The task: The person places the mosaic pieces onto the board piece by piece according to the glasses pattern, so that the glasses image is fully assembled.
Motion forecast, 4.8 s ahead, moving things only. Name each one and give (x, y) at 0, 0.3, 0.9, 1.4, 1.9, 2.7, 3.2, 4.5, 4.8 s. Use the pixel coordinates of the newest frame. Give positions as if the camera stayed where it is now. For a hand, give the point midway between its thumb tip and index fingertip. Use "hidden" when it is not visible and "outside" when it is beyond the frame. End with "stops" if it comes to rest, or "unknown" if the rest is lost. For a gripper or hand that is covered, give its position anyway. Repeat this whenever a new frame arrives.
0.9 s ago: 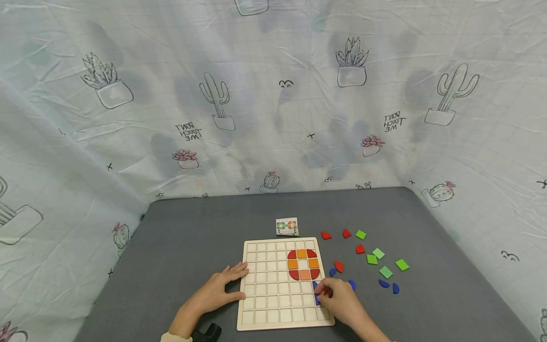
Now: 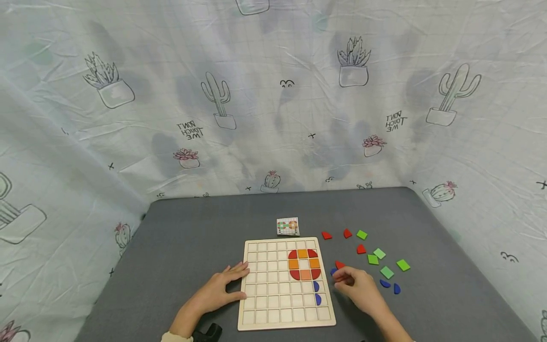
blue semicircle tile: hidden hidden (353, 285) (352, 284) (351, 283) (348, 283) (347, 283) (321, 302) (314, 309)
right hand: (333, 285) (346, 283) (354, 287) (352, 288) (350, 288) (349, 288) (348, 288) (320, 304) (313, 311)

